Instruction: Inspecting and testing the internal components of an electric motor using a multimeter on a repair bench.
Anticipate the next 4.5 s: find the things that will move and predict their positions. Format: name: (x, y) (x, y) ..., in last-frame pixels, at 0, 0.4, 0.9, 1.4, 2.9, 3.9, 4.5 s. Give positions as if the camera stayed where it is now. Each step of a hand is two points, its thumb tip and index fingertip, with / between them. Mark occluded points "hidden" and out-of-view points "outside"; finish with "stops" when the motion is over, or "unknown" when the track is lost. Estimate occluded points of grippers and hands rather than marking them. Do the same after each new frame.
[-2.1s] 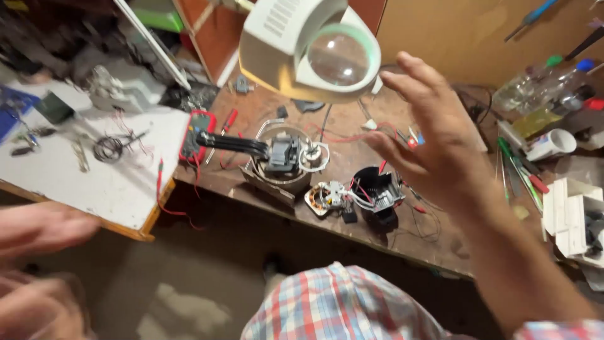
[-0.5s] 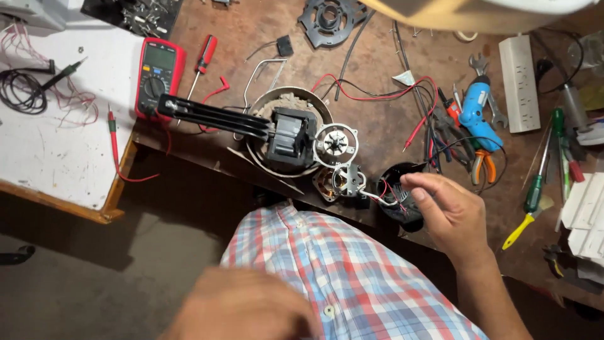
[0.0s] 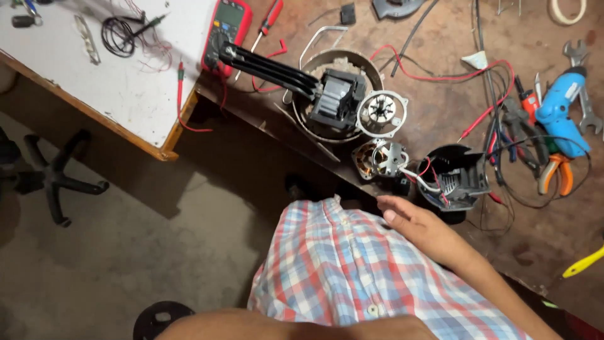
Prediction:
round metal appliance base with black arm: (335, 97) (335, 97) (329, 101) (337, 23) (323, 3) stops
black multimeter probe with lead: hidden hidden hidden hidden (252, 95) (228, 128) (274, 97)
right hand: (385, 213)/(376, 199) (360, 176)/(362, 164) (362, 144)/(344, 142) (372, 74)/(358, 72) (235, 139)/(237, 134) (226, 123)/(232, 134) (281, 108)/(272, 112)

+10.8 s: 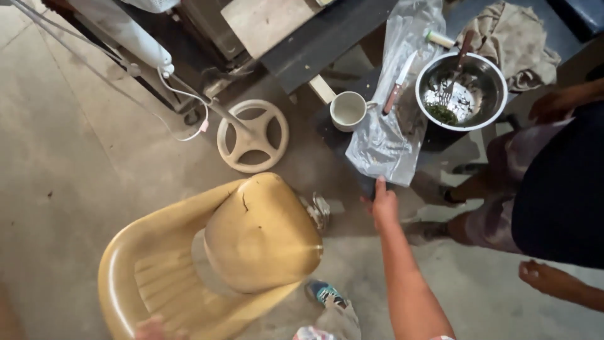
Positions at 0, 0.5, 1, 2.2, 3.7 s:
tan swivel chair: hidden (214, 270) (214, 261) (216, 220) (218, 222)
dark low wooden bench: (415, 123) (408, 137) (432, 124) (416, 105) (415, 123)
right hand: (381, 179)/(370, 194) (385, 175)/(375, 192) (401, 175)/(395, 187) (393, 170)/(387, 188) (226, 271)/(211, 265)

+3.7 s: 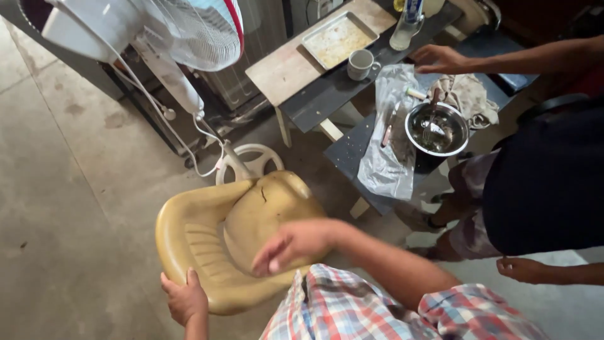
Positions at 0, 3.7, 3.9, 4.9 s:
left hand: (190, 270)/(162, 275) outside outside outside

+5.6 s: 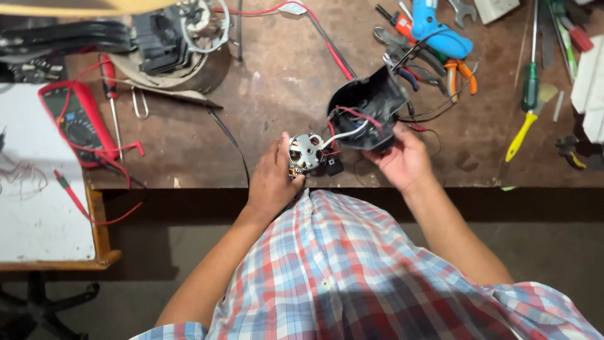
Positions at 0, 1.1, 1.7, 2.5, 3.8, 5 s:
black plastic motor housing: (366, 111) (365, 99) (365, 99) (344, 114) (333, 120) (330, 127)
copper-wound motor stator with bracket: (305, 154) (302, 139) (301, 142) (246, 137) stops
left hand: (303, 179)/(284, 133) (324, 161)/(310, 122) (293, 159)/(290, 115) (318, 107)/(313, 95) (310, 96)/(305, 95) (298, 98)/(298, 108)
right hand: (396, 126)/(389, 125) (373, 171)/(367, 170) (355, 173)/(350, 157) (358, 144)/(363, 123) (349, 173)/(346, 150) (350, 193)/(341, 157)

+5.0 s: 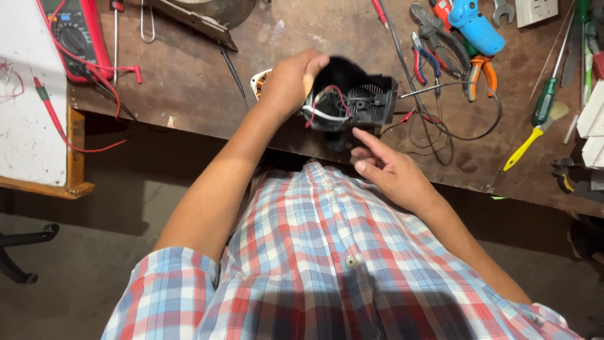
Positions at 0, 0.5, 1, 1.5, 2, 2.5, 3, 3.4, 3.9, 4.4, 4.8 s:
black plastic motor housing: (349, 97) (360, 125) (357, 134) (357, 78) (292, 50) (293, 44) (300, 34) (305, 31) (278, 44) (274, 41) (281, 36)
copper-wound motor stator with bracket: (262, 85) (267, 87) (270, 84) (264, 90) (290, 106) (285, 103) (298, 106) (299, 104) (301, 109) stops
left hand: (324, 57)/(320, 71) (335, 97)/(327, 82) (330, 108)/(329, 95) (317, 67)/(312, 61) (263, 84)/(256, 92) (268, 88)/(254, 95) (271, 66)/(264, 53) (273, 56)/(271, 43) (268, 77)/(282, 90) (257, 62)/(249, 97) (270, 53)/(258, 76)
right hand: (358, 166)/(355, 129) (368, 183)/(369, 154) (363, 184)/(359, 177) (380, 106)/(400, 74) (320, 44)/(317, 19) (331, 71)/(334, 54) (417, 51)/(394, 55) (378, 64)/(376, 54) (313, 26)/(305, 16) (312, 21)/(312, 28) (315, 55)/(314, 47)

